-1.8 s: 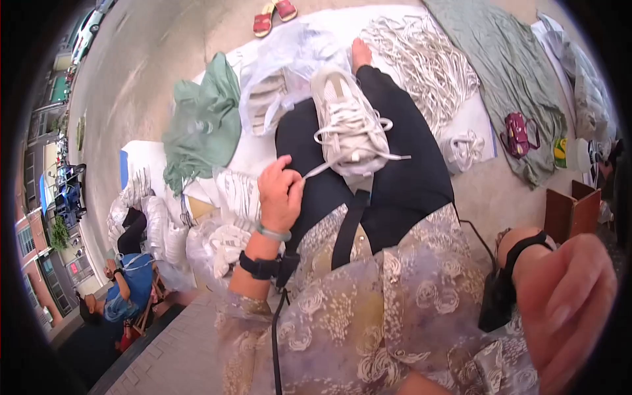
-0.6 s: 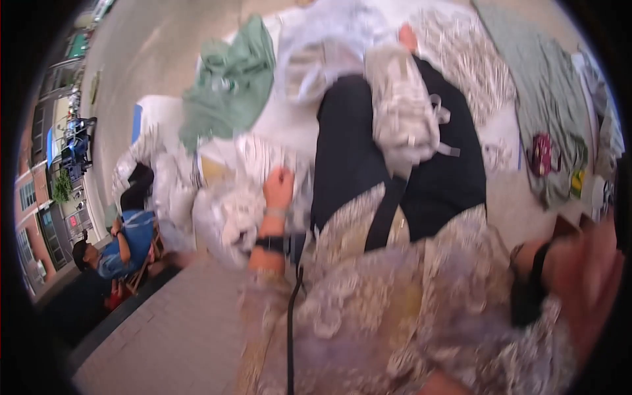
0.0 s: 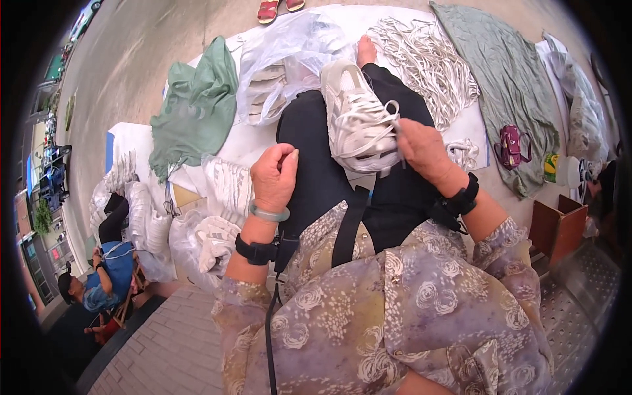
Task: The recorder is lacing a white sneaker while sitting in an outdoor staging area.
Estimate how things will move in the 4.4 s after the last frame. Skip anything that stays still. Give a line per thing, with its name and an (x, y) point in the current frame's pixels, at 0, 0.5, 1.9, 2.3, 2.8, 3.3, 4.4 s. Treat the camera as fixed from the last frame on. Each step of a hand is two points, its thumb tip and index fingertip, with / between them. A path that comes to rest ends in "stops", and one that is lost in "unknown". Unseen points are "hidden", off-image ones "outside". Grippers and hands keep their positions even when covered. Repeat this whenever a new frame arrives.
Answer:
stack of laced white sneaker uppers: (359, 120) (382, 107) (352, 112) (351, 110) (435, 88) (497, 172) (472, 168)
stack of unlaced white uppers with grey stripes: hidden (345, 100) (345, 100) (345, 100) (345, 100) (372, 101) (369, 98)
left hand: (293, 154)/(291, 152) (324, 152)/(322, 146) (324, 145)/(322, 121) (323, 143)/(319, 127) (323, 143)/(319, 129) (337, 132)/(325, 109) (330, 131)/(320, 109)
right hand: (401, 135)/(403, 129) (425, 121)/(420, 118) (381, 123)/(376, 103) (377, 128)/(374, 104) (459, 113)/(455, 101) (498, 189)/(502, 186) (471, 192)/(478, 189)

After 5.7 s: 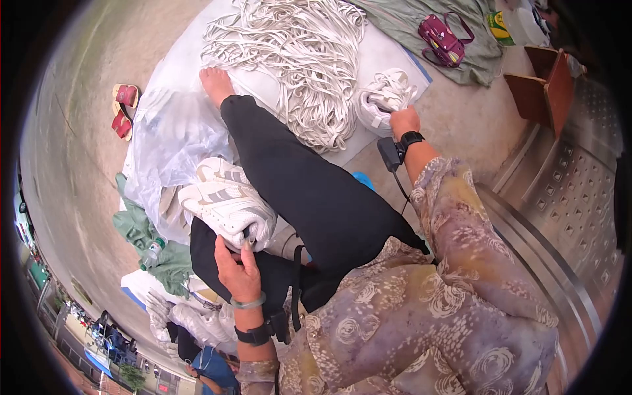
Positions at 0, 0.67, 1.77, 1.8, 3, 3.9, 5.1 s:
stack of laced white sneaker uppers: (387, 97) (421, 105) (399, 105) (395, 105) (389, 108) (383, 100) (383, 100)
stack of unlaced white uppers with grey stripes: (229, 202) (240, 185) (228, 199) (227, 201) (226, 211) (221, 206) (227, 198)
left hand: (244, 246)/(219, 235) (257, 232)/(233, 217) (245, 245)/(221, 234) (246, 246)/(221, 234) (269, 241)/(241, 211) (261, 232)/(238, 191) (268, 243)/(246, 201)
right hand: (397, 112)/(404, 110) (303, 79)/(312, 76) (398, 121)/(404, 112) (395, 122)/(401, 113) (380, 128)/(378, 122) (352, 130)/(351, 130) (336, 94)/(335, 94)

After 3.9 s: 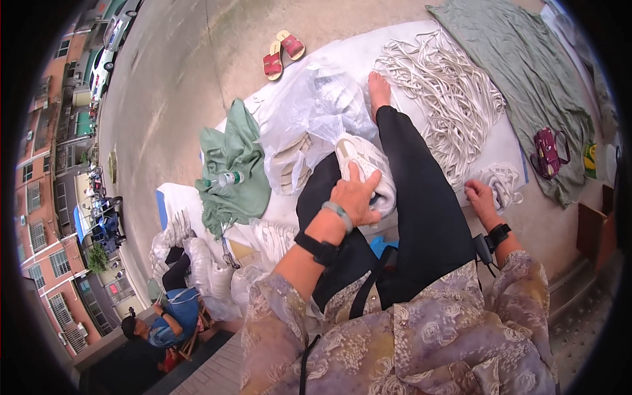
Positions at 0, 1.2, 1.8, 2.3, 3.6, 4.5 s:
stack of unlaced white uppers with grey stripes: (365, 173) (369, 171) (368, 175) (368, 178) (381, 179) (381, 179)
white shoelace: hidden (462, 159) (474, 155) (464, 160) (440, 168) (441, 164)
translucent plastic bag of shoe uppers: (311, 118) (311, 118) (311, 118) (311, 118) (327, 107) (324, 125)
left hand: (373, 216)/(377, 174) (375, 227)/(382, 184) (342, 161)/(329, 149) (350, 151)/(354, 149) (311, 74)/(303, 71) (303, 111)/(299, 100)
right hand: (467, 188)/(466, 188) (463, 157)/(462, 157) (478, 165)/(473, 165) (468, 172)/(466, 173) (440, 179)/(442, 181) (442, 174)/(441, 173)

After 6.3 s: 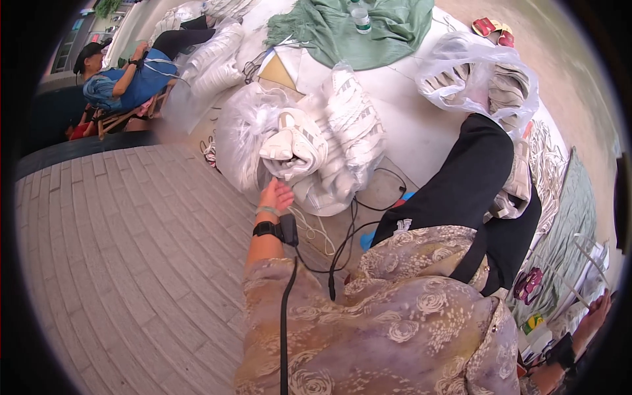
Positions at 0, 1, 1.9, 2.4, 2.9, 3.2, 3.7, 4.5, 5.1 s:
stack of unlaced white mesh sneaker uppers: (293, 146) (305, 137) (331, 123) (333, 121) (331, 131) (459, 158) (547, 223) (547, 183) (531, 176)
white shoelace: (583, 276) (549, 299) (546, 293) (545, 290) (542, 274) (537, 257) hidden hidden (551, 208)
left hand: (283, 180)/(289, 187) (273, 143)/(289, 141) (304, 129)/(315, 133) (301, 132)/(315, 129) (326, 130)/(340, 122) (426, 148)/(441, 139) (522, 190)/(527, 179) (522, 157)/(513, 159) (512, 179)/(519, 156)
right hand: (605, 295)/(606, 288) (571, 313)/(569, 313) (562, 306)/(559, 308) (557, 307)/(553, 307) (547, 306)/(549, 302) (543, 269)/(541, 262) (549, 283)/(553, 249) (559, 210)/(551, 204) (534, 199)/(528, 201)

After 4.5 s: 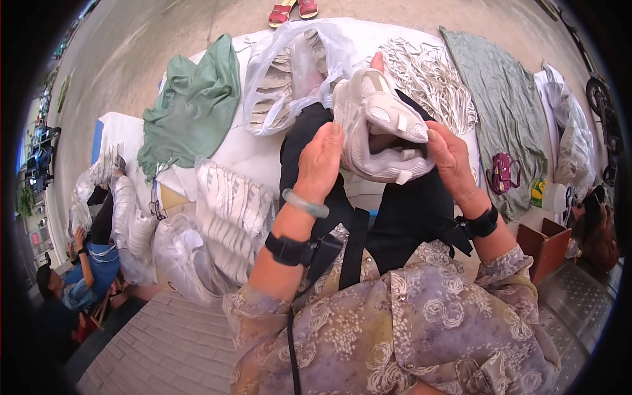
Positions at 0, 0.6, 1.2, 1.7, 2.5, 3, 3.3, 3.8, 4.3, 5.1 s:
stack of unlaced white mesh sneaker uppers: (383, 126) (370, 131) (374, 142) (382, 148) (375, 146) (388, 150) (397, 152) (397, 152) (397, 152) (390, 150)
white shoelace: hidden (429, 127) (426, 136) (426, 141) (423, 141) (412, 191) (443, 186) (417, 161) (408, 132) (384, 127)
left hand: (339, 130)/(342, 133) (362, 147)/(352, 119) (360, 159)/(354, 128) (366, 186)/(363, 179) (363, 198)/(387, 167) (390, 194)/(414, 159) (425, 203)/(431, 200) (374, 177)/(370, 187) (384, 137)/(380, 140) (373, 129)/(372, 124)
right hand: (429, 131)/(420, 129) (399, 143)/(401, 144) (391, 176)/(402, 159) (407, 187)/(404, 161) (400, 177)/(403, 163) (425, 197)/(421, 192) (466, 179)/(457, 169) (480, 144)/(479, 139) (433, 131)/(431, 131) (400, 134)/(396, 134)

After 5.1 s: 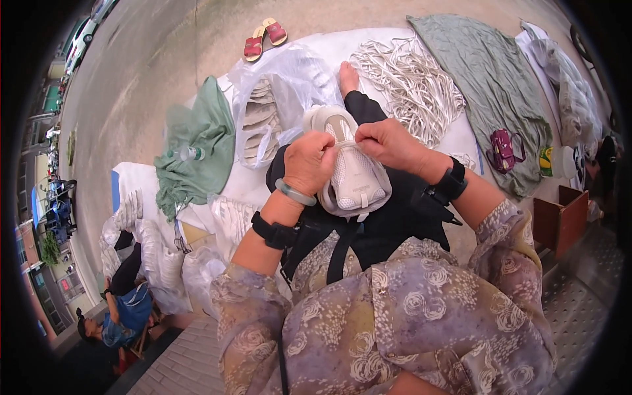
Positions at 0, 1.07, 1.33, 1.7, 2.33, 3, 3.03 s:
left hand: (335, 149)/(333, 145) (347, 157)/(338, 149) (347, 158)/(339, 150) (347, 163)/(338, 153) (349, 165)/(344, 154) (349, 151)/(346, 142) (349, 152)/(346, 142)
right hand: (362, 147)/(359, 147) (362, 143)/(365, 145) (361, 145)/(364, 144) (362, 150)/(364, 148) (360, 148)/(354, 140) (366, 140)/(360, 136) (368, 139)/(362, 134)

